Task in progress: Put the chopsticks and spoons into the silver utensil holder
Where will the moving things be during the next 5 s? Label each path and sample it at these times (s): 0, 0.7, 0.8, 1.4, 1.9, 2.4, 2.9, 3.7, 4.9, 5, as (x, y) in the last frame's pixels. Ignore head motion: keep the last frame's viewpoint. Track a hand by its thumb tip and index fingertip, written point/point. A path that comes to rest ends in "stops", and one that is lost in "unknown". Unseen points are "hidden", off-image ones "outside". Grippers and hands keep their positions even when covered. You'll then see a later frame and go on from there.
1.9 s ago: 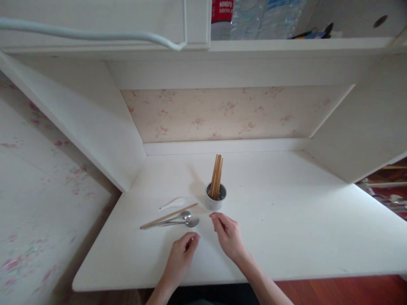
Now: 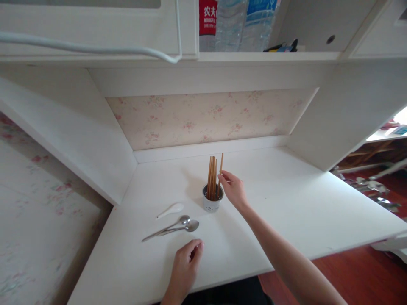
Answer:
small round metal spoon: (177, 223) (177, 223) (177, 223) (178, 223) (179, 203) (197, 170) (205, 182) stops
large oval metal spoon: (183, 228) (183, 228) (183, 228) (183, 228) (183, 228) (183, 228) (183, 228) (183, 228) (246, 203) (247, 191)
left hand: (204, 244)/(207, 250) (202, 243)/(206, 245) (200, 242)/(203, 242) (177, 224)/(178, 226) (180, 208)/(181, 208) (200, 166)/(199, 167) (207, 181)/(207, 185) (199, 187)/(198, 189) (181, 250)/(184, 247) (183, 251)/(185, 248)
right hand: (221, 175)/(219, 173) (218, 180)/(215, 179) (220, 180)/(217, 179) (236, 204)/(231, 203) (237, 204)/(231, 204) (236, 204)/(230, 205) (236, 204)/(230, 205) (187, 249)/(185, 237) (241, 211)/(239, 209) (242, 198)/(246, 195)

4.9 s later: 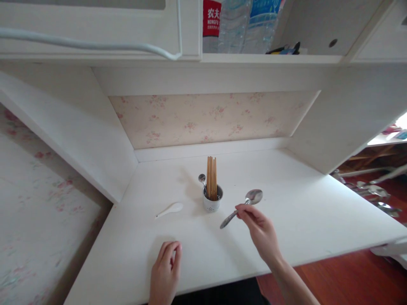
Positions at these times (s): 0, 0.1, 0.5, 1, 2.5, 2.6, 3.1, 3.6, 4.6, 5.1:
silver utensil holder: (212, 200) (212, 200) (212, 200) (212, 200) (212, 200) (212, 200) (212, 200) (212, 200) (253, 174) (252, 174)
small round metal spoon: (203, 180) (203, 180) (203, 180) (203, 180) (203, 180) (203, 180) (203, 180) (203, 180) (253, 156) (252, 156)
large oval metal spoon: (245, 204) (246, 192) (227, 179) (219, 184) (223, 182) (223, 182) (223, 182) (223, 182) (266, 162) (266, 162)
white ceramic spoon: (172, 208) (172, 208) (172, 208) (172, 208) (205, 179) (210, 185) (214, 194) (216, 195) (259, 170) (259, 170)
bunch of wooden chopsticks: (211, 177) (211, 177) (211, 177) (211, 177) (211, 177) (211, 177) (211, 177) (211, 177) (261, 154) (261, 154)
left hand: (180, 249)/(182, 246) (181, 250)/(183, 247) (183, 250)/(186, 249) (184, 251)/(187, 249) (206, 177)/(204, 177) (210, 182)/(208, 181) (213, 189)/(214, 190) (201, 202)/(199, 200) (196, 235)/(198, 235) (196, 236)/(198, 235)
right hand: (240, 212)/(238, 209) (241, 199)/(245, 196) (225, 181)/(229, 185) (220, 189)/(224, 192) (235, 209)/(233, 211) (235, 209)/(233, 211) (234, 209)/(232, 212) (213, 208)/(227, 184) (250, 173)/(258, 168) unknown

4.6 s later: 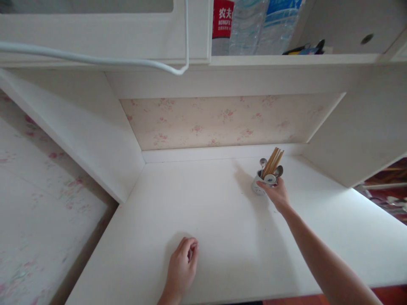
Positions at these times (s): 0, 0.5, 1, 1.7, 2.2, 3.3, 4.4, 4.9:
silver utensil holder: (262, 184) (261, 184) (261, 185) (261, 185) (261, 185) (261, 185) (261, 185) (254, 190)
small round metal spoon: (263, 164) (262, 164) (261, 164) (261, 164) (261, 164) (261, 164) (261, 164) (253, 167)
large oval metal spoon: (279, 172) (278, 172) (277, 173) (277, 173) (277, 173) (277, 173) (277, 173) (269, 174)
bunch of wooden chopsticks: (273, 163) (272, 163) (271, 163) (271, 163) (271, 163) (271, 163) (271, 163) (261, 165)
left hand: (197, 246)/(199, 246) (198, 247)/(199, 246) (198, 248)/(201, 247) (202, 239)/(192, 251) (200, 241)/(193, 254) (200, 244)/(195, 258) (204, 244)/(195, 258) (197, 233)/(192, 243)

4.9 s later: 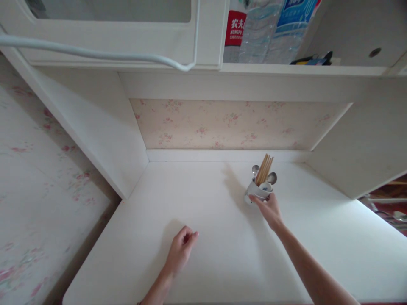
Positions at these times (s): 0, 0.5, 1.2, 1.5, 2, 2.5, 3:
silver utensil holder: (256, 194) (202, 265) (210, 252) (212, 252) (209, 251) (206, 248) (202, 248)
small round metal spoon: (256, 171) (185, 222) (182, 214) (180, 211) (182, 206) (181, 204) (180, 200)
large oval metal spoon: (272, 179) (202, 221) hidden hidden hidden hidden hidden
white ceramic spoon: (265, 187) (204, 232) (198, 219) (199, 217) (198, 215) (194, 213) (194, 213)
bunch of wooden chopsticks: (264, 169) (191, 217) (188, 212) stops
left hand: (197, 233)/(191, 243) (186, 199)/(193, 192) (188, 202)/(191, 200) (187, 203)/(190, 200) (189, 204)/(190, 200) (182, 200)/(191, 199) (194, 206)/(190, 199)
right hand: (251, 195)/(260, 191) (205, 269)/(202, 250) (217, 240)/(206, 247) (219, 239)/(207, 246) (217, 239)/(205, 247) (214, 236)/(202, 243) (209, 239)/(198, 241)

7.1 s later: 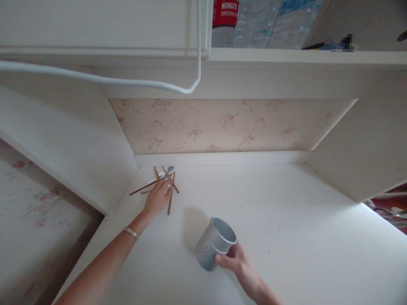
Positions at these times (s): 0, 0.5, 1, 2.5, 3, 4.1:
silver utensil holder: (214, 244) (198, 193) (190, 168) stops
small round metal spoon: (170, 170) (169, 171) (169, 171) (169, 171) (171, 170) (176, 177)
large oval metal spoon: hidden (161, 186) (161, 186) (161, 186) hidden (139, 234)
bunch of wooden chopsticks: (163, 184) (161, 185) (161, 185) (161, 185) (159, 187) (163, 213)
left hand: (171, 188)/(172, 185) (159, 268)/(158, 253) (161, 264)/(160, 251) (184, 221)/(179, 232) (177, 183)/(170, 175) (178, 214)/(178, 205)

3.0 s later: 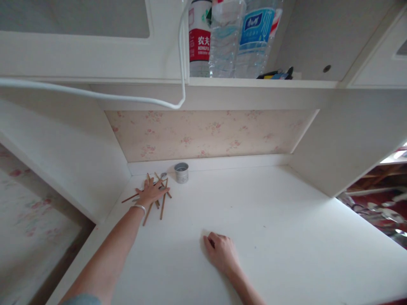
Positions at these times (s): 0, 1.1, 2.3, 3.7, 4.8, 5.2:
silver utensil holder: (182, 173) (182, 173) (182, 173) (182, 175) (210, 226) (210, 225)
small round metal spoon: (163, 176) (168, 182) (181, 212) (181, 217) stops
large oval metal spoon: hidden (132, 239) (133, 246) (151, 244) stops
bunch of wooden chopsticks: (151, 193) (156, 218) (156, 235) (149, 245) stops
left hand: (169, 188)/(163, 181) (170, 217)/(170, 209) (175, 235)/(177, 224) outside/(129, 299) outside (191, 301)/outside
right hand: (207, 237)/(209, 247) (206, 239)/(209, 248) (207, 241)/(209, 250) (182, 174)/(184, 173) (218, 237)/(214, 230) (228, 246)/(227, 237)

